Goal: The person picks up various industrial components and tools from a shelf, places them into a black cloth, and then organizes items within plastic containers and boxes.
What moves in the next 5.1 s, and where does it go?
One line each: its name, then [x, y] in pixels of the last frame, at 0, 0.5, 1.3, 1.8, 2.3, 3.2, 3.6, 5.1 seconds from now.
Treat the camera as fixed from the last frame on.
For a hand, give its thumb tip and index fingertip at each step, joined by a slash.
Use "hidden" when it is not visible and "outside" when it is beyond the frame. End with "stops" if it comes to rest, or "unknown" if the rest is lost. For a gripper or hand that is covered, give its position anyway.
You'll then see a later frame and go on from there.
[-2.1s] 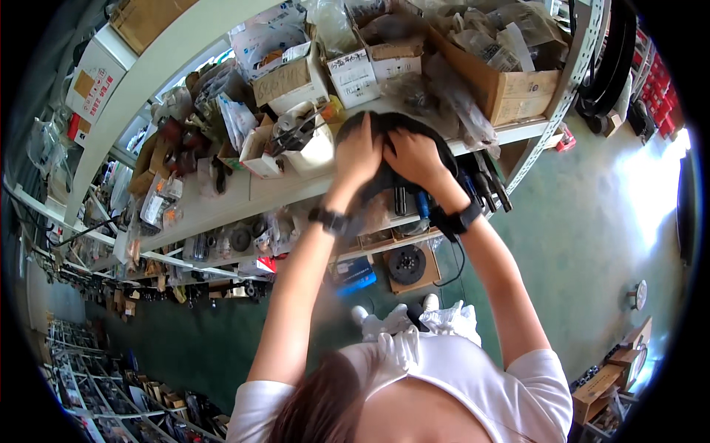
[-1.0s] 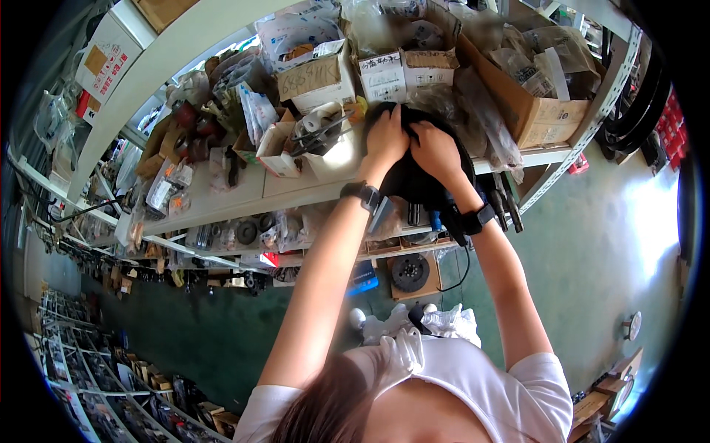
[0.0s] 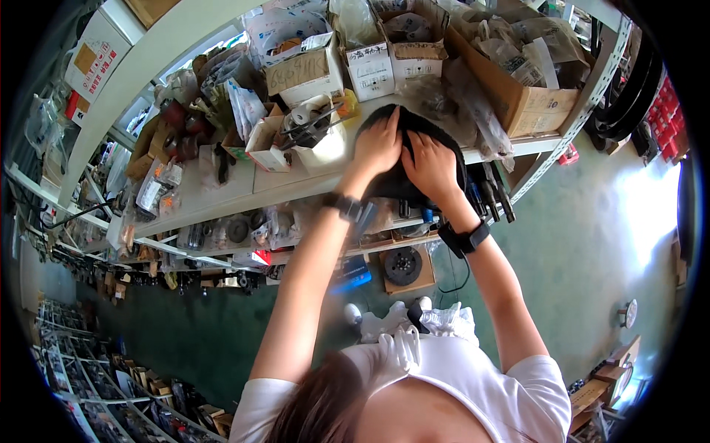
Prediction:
black cloth: [408, 153] [405, 161] [407, 159] [409, 179] [411, 178] [418, 177] [419, 176] [410, 176]
white box of metal parts: [315, 133] [315, 133] [315, 133] [315, 133] [319, 130] [397, 101] [386, 91] [397, 100]
yellow plastic bag with red parts: [347, 104] [347, 104] [347, 104] [347, 104] [347, 104] [347, 104] [347, 104] [325, 106]
left hand: [399, 134]/[395, 109] [398, 156]/[391, 131] [395, 149]/[387, 128] [361, 194]/[340, 174] [356, 145]/[298, 142] [413, 118]/[375, 101] [415, 107]/[366, 93] [318, 110]/[321, 101]
right hand: [407, 149]/[411, 132] [411, 168]/[411, 149] [402, 168]/[404, 144] [417, 177]/[413, 166] [415, 178]/[413, 167] [408, 176]/[406, 165] [408, 174]/[407, 164] [413, 173]/[411, 160]

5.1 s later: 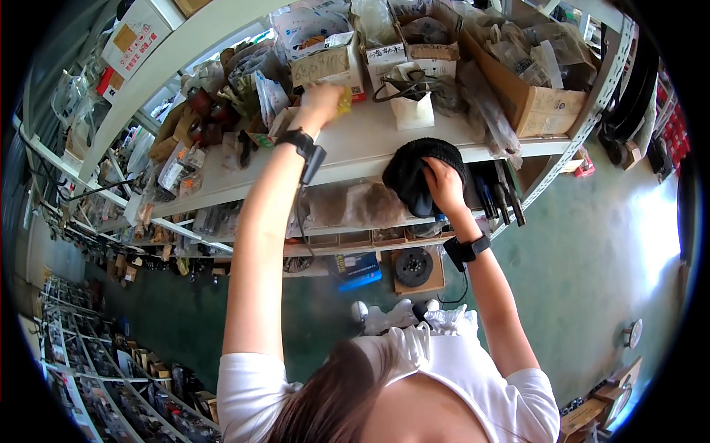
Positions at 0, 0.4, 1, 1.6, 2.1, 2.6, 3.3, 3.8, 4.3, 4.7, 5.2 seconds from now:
black cloth: [422, 174] [419, 174] [400, 170] [388, 148] [382, 152] [385, 143] [386, 153] [387, 150] [370, 170] [376, 174] [381, 176]
small white and red open box: [283, 124] [283, 124] [283, 124] [283, 124] [283, 124] [283, 124] [283, 124] [283, 124] [298, 132] [331, 116] [373, 101]
yellow plastic bag with red parts: [342, 102] [317, 93] [325, 118] [313, 102] stops
left hand: [336, 106]/[339, 98] [313, 91]/[317, 86] [314, 128]/[311, 119] [371, 155]/[359, 135] [376, 168]/[353, 145] [378, 152]/[360, 127] [384, 172]/[369, 150] [372, 163]/[363, 143] [321, 150]/[277, 134] [352, 140]/[319, 126] [390, 116]/[361, 112]
right hand: [424, 171]/[423, 158] [422, 170]/[419, 158] [392, 170]/[392, 158] [365, 136]/[366, 129] [354, 142]/[358, 130] [360, 125]/[370, 116] [382, 151]/[385, 146] [378, 144]/[382, 140] [364, 169]/[375, 169] [368, 176]/[366, 162] [364, 183]/[370, 183]

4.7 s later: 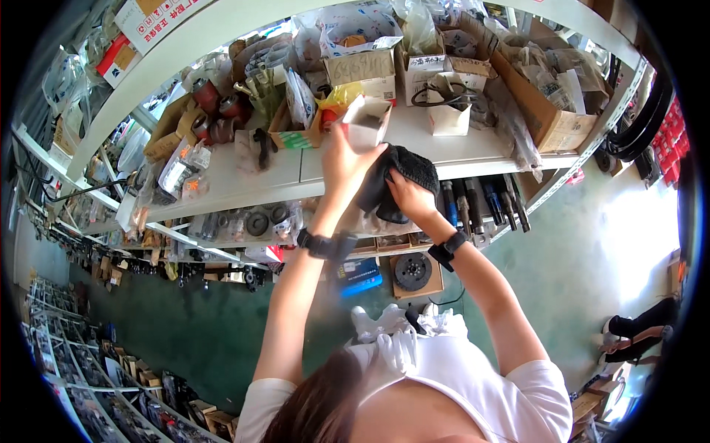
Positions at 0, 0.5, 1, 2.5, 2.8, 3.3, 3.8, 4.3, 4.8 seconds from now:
black cloth: [397, 181] [401, 183] [375, 178] [313, 172] [337, 178] [316, 174] [328, 177] [326, 185] [333, 185]
small white and red open box: [366, 121] [400, 108] stops
left hand: [382, 146]/[347, 130] [415, 124]/[384, 117] [363, 200]/[351, 170] [289, 170]/[280, 157] [326, 190]/[310, 171] [290, 169]/[282, 158] [295, 174]/[288, 161] [300, 124]/[297, 119] [312, 135]/[316, 119]
right hand: [389, 182]/[388, 168] [385, 189]/[389, 189] [359, 196]/[369, 187] [291, 165]/[299, 159] [325, 188]/[330, 177] [293, 167]/[300, 160] [303, 179]/[312, 170] [309, 189]/[325, 185] [310, 181]/[318, 176]

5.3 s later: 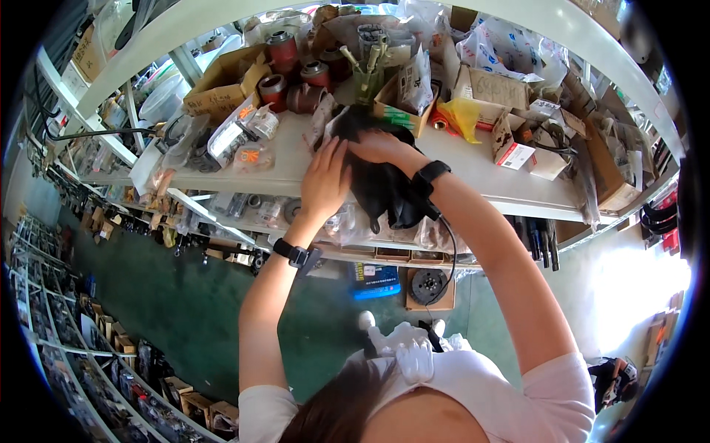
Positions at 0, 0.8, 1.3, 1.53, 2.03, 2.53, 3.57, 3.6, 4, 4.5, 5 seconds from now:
black cloth: [375, 161] [368, 170] [424, 180] [493, 199] [517, 200] [418, 194] [546, 220] [552, 221] [562, 220] [545, 217] [586, 225]
long plastic-wrapped part: [587, 186] [587, 186] [587, 186] [587, 186] [587, 186] [587, 186] [587, 186] [587, 186] [582, 177] [569, 175] [567, 178]
left hand: [347, 169]/[342, 142] [383, 206]/[357, 169] [435, 222]/[412, 187] [483, 237]/[488, 210] [504, 239]/[508, 211] [431, 237]/[406, 213] [534, 258]/[534, 239] [540, 259]/[542, 243] [557, 209]/[557, 205] [534, 208]/[538, 200] [574, 261]/[582, 237]
right hand: [345, 145]/[355, 140] [341, 162]/[352, 160] [403, 184]/[412, 187] [481, 210]/[487, 209] [499, 209]/[505, 204] [413, 226]/[403, 207] [542, 225]/[539, 215] [548, 226]/[546, 216] [558, 227]/[558, 215] [540, 219]/[540, 205] [585, 226]/[590, 209]

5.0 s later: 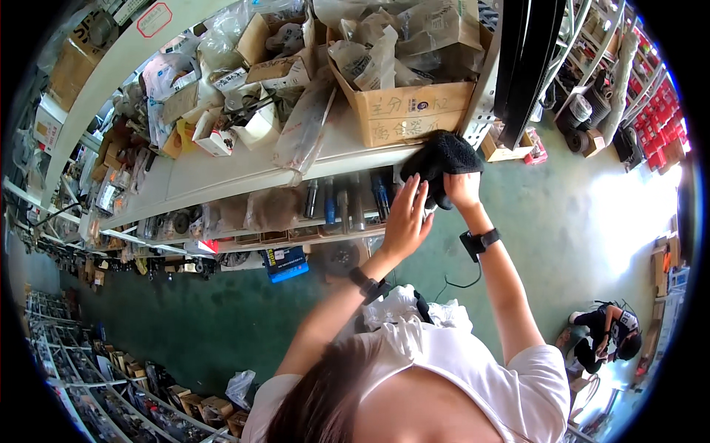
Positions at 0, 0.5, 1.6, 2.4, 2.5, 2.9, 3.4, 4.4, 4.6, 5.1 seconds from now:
black cloth: [442, 164] [372, 170] hidden [496, 176] [509, 167] [536, 121] [525, 106] [526, 215] [523, 251] [471, 340]
left hand: [431, 215]/[425, 183] [381, 216]/[358, 192] [450, 184]/[443, 155] [491, 209]/[493, 184] [502, 199]/[507, 171] [527, 144]/[527, 122] [521, 125]/[518, 113] [547, 235]/[546, 237] [549, 257]/[549, 261] [495, 341]/[488, 348]
right hand: [443, 166]/[438, 142] [356, 195]/[351, 168] [434, 154]/[439, 134] [489, 187]/[488, 171] [505, 178]/[503, 163] [532, 134]/[532, 121] [528, 119]/[523, 109] [526, 224]/[515, 226] [523, 247]/[508, 252] [472, 332]/[457, 341]

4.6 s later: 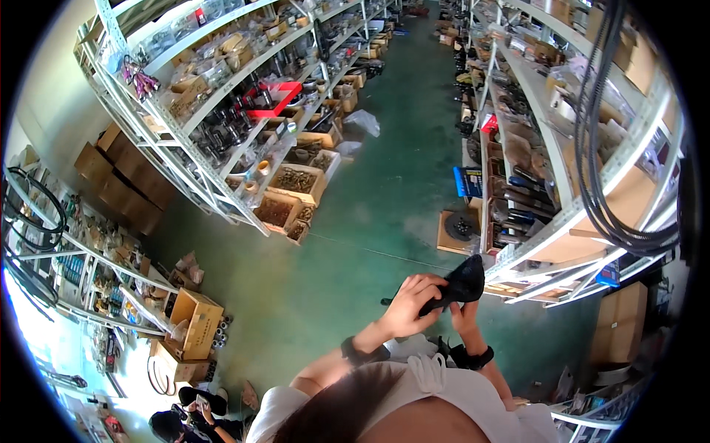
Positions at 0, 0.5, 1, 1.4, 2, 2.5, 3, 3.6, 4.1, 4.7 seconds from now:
black cloth: [453, 286] [392, 216] [352, 155] [326, 137] [281, 128] [261, 115] [285, 109] [273, 111] [254, 118] [232, 119]
left hand: [434, 313]/[435, 301] [382, 229]/[380, 221] [338, 171]/[329, 160] [253, 161]/[251, 155] [197, 137]/[185, 127] [193, 148]/[181, 141] [200, 143]/[197, 128] [205, 140]/[201, 138] [206, 139]/[200, 138] [211, 149]/[208, 146]
right hand: [447, 305]/[451, 286] [393, 230]/[393, 213] [352, 167]/[349, 160] [326, 135]/[324, 129] [282, 130]/[280, 125] [264, 120]/[260, 117] [290, 108]/[291, 101] [277, 111]/[276, 104] [258, 119]/[254, 112] [231, 128]/[226, 123]

